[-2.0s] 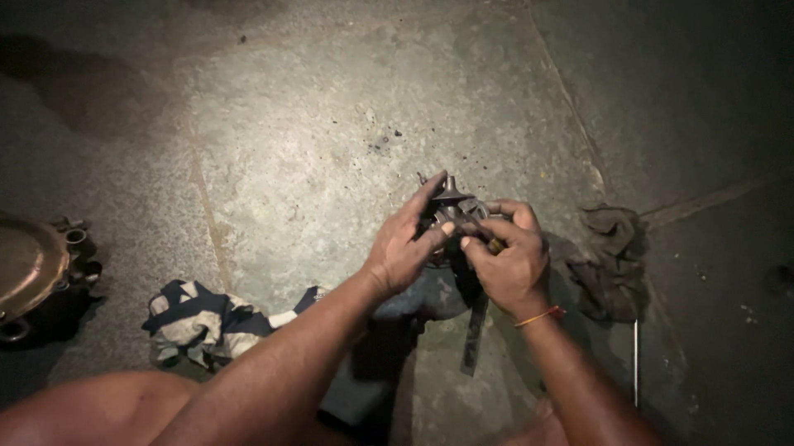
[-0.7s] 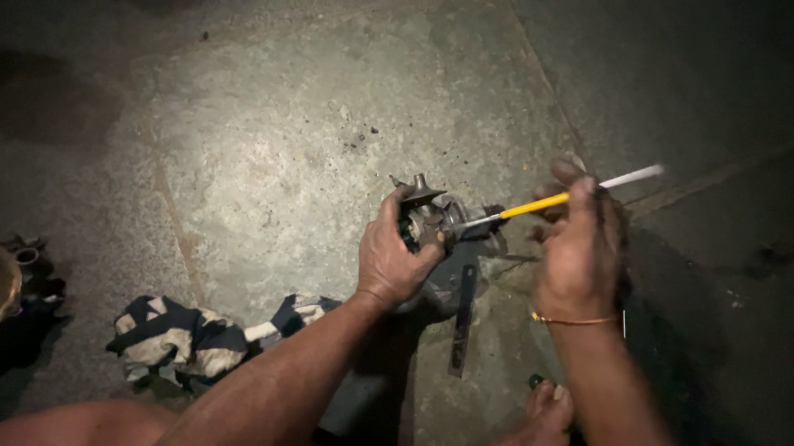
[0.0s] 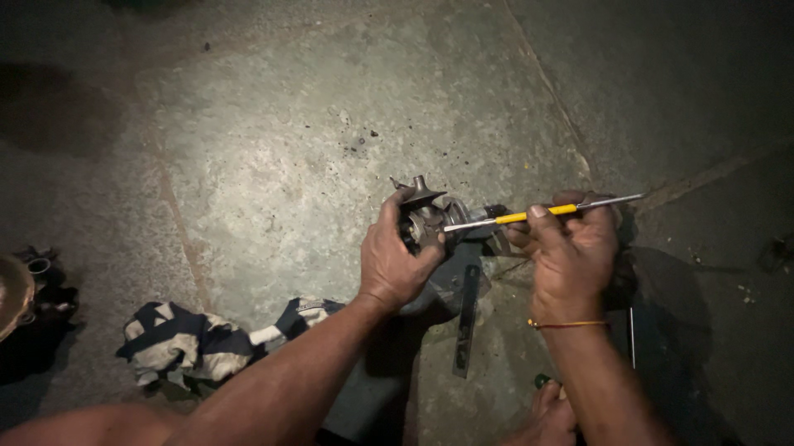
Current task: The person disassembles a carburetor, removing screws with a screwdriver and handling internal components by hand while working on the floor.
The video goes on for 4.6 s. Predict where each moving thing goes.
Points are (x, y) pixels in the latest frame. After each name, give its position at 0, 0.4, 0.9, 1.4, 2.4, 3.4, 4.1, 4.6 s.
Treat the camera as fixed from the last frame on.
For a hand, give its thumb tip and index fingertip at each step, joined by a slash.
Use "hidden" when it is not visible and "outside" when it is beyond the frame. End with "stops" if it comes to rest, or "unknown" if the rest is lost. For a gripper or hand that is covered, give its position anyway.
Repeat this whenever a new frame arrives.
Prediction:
metal carburetor assembly with geared shaft: (433, 218) (433, 219) (432, 218) (432, 218) (433, 215) (437, 217) (451, 206) (451, 206)
yellow-handled screwdriver: (537, 213) (539, 214) (534, 213) (533, 210) (478, 232) hidden (513, 301) (488, 294)
left hand: (438, 237)/(409, 188) (440, 237)/(409, 189) (438, 237)/(410, 189) (440, 239)/(408, 189) (445, 237)/(412, 185) (449, 243)/(409, 184) (457, 250)/(452, 237) (450, 266)/(451, 257)
right hand: (536, 209)/(560, 197) (536, 208)/(558, 196) (532, 208)/(555, 194) (528, 204)/(551, 191) (445, 233)/(458, 227) (492, 233)/(488, 244) (496, 254)/(496, 265) (470, 259)/(465, 270)

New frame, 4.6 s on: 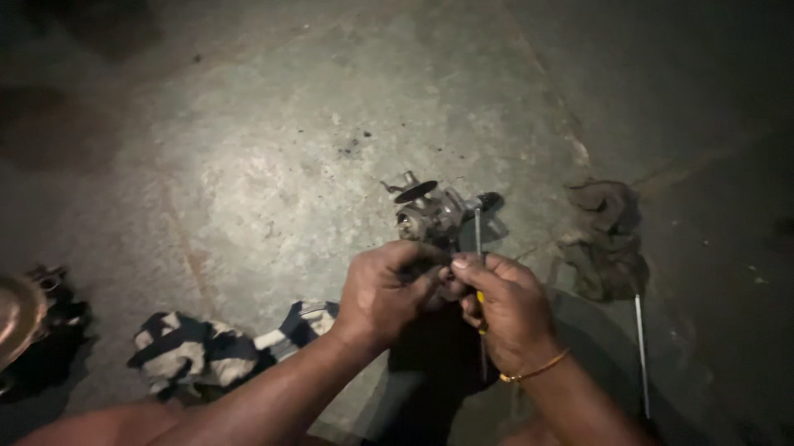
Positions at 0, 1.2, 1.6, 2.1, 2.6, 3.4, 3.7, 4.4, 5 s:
metal carburetor assembly with geared shaft: (432, 214) (430, 217) (431, 225) (439, 244) (439, 246) stops
yellow-handled screwdriver: (481, 301) (486, 295) (487, 278) (490, 274) (491, 276) (487, 259) (484, 262) (487, 258) (469, 255)
left hand: (440, 277)/(441, 266) (413, 224)/(397, 198) (427, 239)/(390, 193) (424, 259)/(406, 227) (425, 264)/(413, 233) (423, 274)/(411, 230) (419, 277)/(409, 230) (422, 277)/(409, 232) (425, 275)/(409, 230)
right hand: (462, 266)/(457, 278) (474, 257)/(471, 263) (484, 241)/(481, 240) (482, 238)/(478, 240) (485, 244)/(481, 245) (464, 255)/(465, 251) (459, 259)/(464, 252) (456, 254)/(464, 247) (452, 255)/(455, 245)

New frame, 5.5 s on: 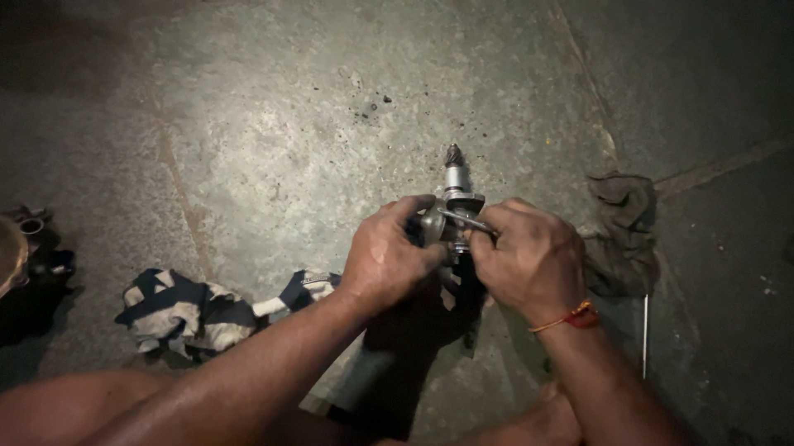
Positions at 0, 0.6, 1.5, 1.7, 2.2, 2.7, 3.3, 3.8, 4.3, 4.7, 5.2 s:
yellow-handled screwdriver: (494, 232) (505, 232) (501, 232) (501, 234) (512, 227) (566, 198) (560, 203) (556, 204) (553, 204) (548, 201) (547, 196)
right hand: (477, 232)/(487, 226) (474, 227)/(486, 218) (475, 227)/(490, 220) (471, 223)/(486, 221) (481, 214)/(499, 213) (585, 186)/(605, 168) (578, 192)/(596, 175) (570, 192)/(584, 176) (553, 189)/(590, 163) (542, 185)/(564, 188) (534, 189)/(553, 190)

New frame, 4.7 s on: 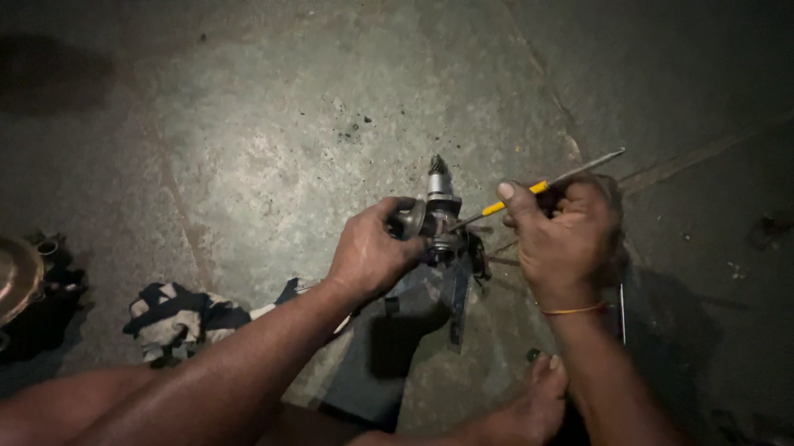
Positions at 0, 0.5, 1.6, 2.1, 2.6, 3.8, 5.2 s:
metal carburetor assembly with geared shaft: (439, 222) (439, 219) (438, 217) (412, 184) (428, 204) (410, 198) (414, 196)
yellow-handled screwdriver: (516, 198) (516, 195) (517, 195) (532, 205) (486, 235) (464, 249) (492, 227)
left hand: (425, 246)/(409, 204) (423, 240)/(411, 203) (426, 237)/(409, 200) (416, 215)/(427, 183) (400, 236)/(427, 206) (407, 194)/(382, 176) (366, 97)/(366, 94)
right hand: (509, 184)/(528, 185) (504, 189)/(521, 189) (509, 183)/(523, 185) (521, 192)/(518, 191) (460, 234)/(471, 222) (438, 259)/(445, 252) (480, 227)/(488, 220)

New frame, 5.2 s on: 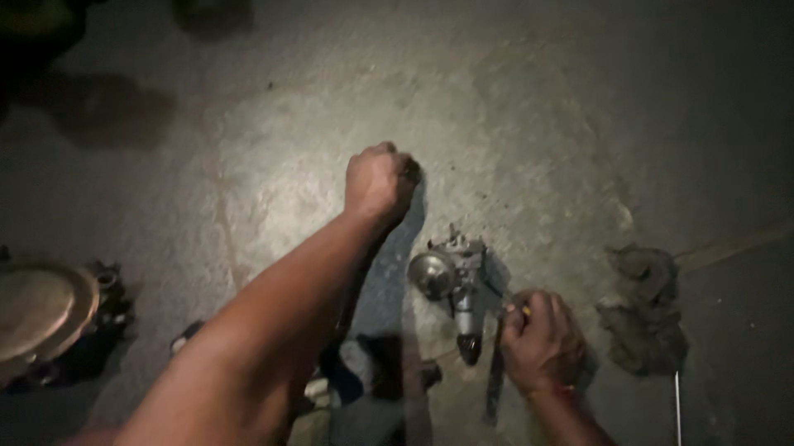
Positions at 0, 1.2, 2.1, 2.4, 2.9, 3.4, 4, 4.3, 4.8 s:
yellow-handled screwdriver: (526, 312) (519, 315) (520, 316) (516, 306) (510, 348) (528, 333) (513, 337) stops
left hand: (410, 176)/(410, 173) (392, 181)/(390, 178) (394, 197)/(389, 184) (448, 231)/(449, 240) (473, 343)/(474, 355) (470, 323)/(471, 342) (468, 332)/(472, 327) (474, 337)/(476, 331) (472, 339)/(468, 332)
right hand: (514, 311)/(522, 305) (510, 311)/(518, 303) (511, 313)/(518, 306) (508, 305)/(519, 301) (490, 345)/(483, 339) (510, 324)/(507, 327) (494, 331)/(491, 329) (491, 333)/(487, 332) (487, 336)/(485, 332)

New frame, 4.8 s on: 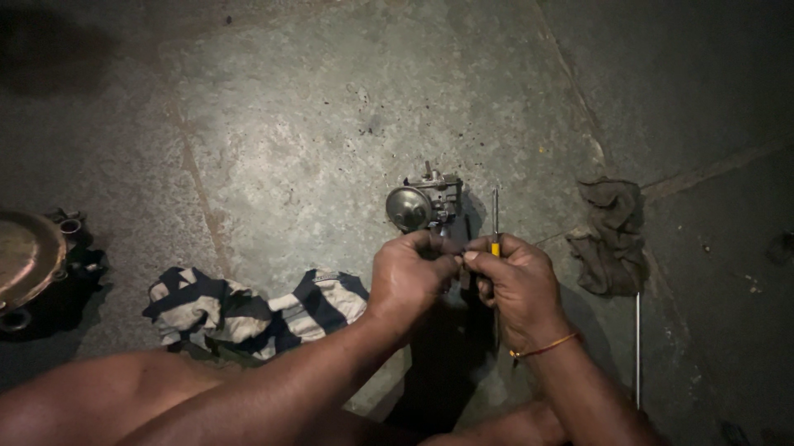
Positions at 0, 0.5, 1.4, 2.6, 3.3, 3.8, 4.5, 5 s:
metal carburetor assembly with geared shaft: (428, 206) (428, 206) (428, 206) (441, 207) (448, 201) stops
yellow-handled screwdriver: (495, 256) (496, 256) (498, 259) (514, 247) (495, 212) (489, 206) (489, 200) (490, 196)
left hand: (457, 260)/(453, 253) (459, 252)/(460, 251) (456, 246)/(452, 240) (434, 224)/(434, 162) (443, 225)/(435, 158) (446, 227)/(440, 166) stops
right hand: (472, 255)/(471, 252) (476, 252)/(473, 251) (471, 253)/(472, 251) (492, 245)/(491, 240) (481, 198)/(478, 191) (468, 199)/(470, 192) (462, 199)/(467, 195) (460, 194)/(465, 195)

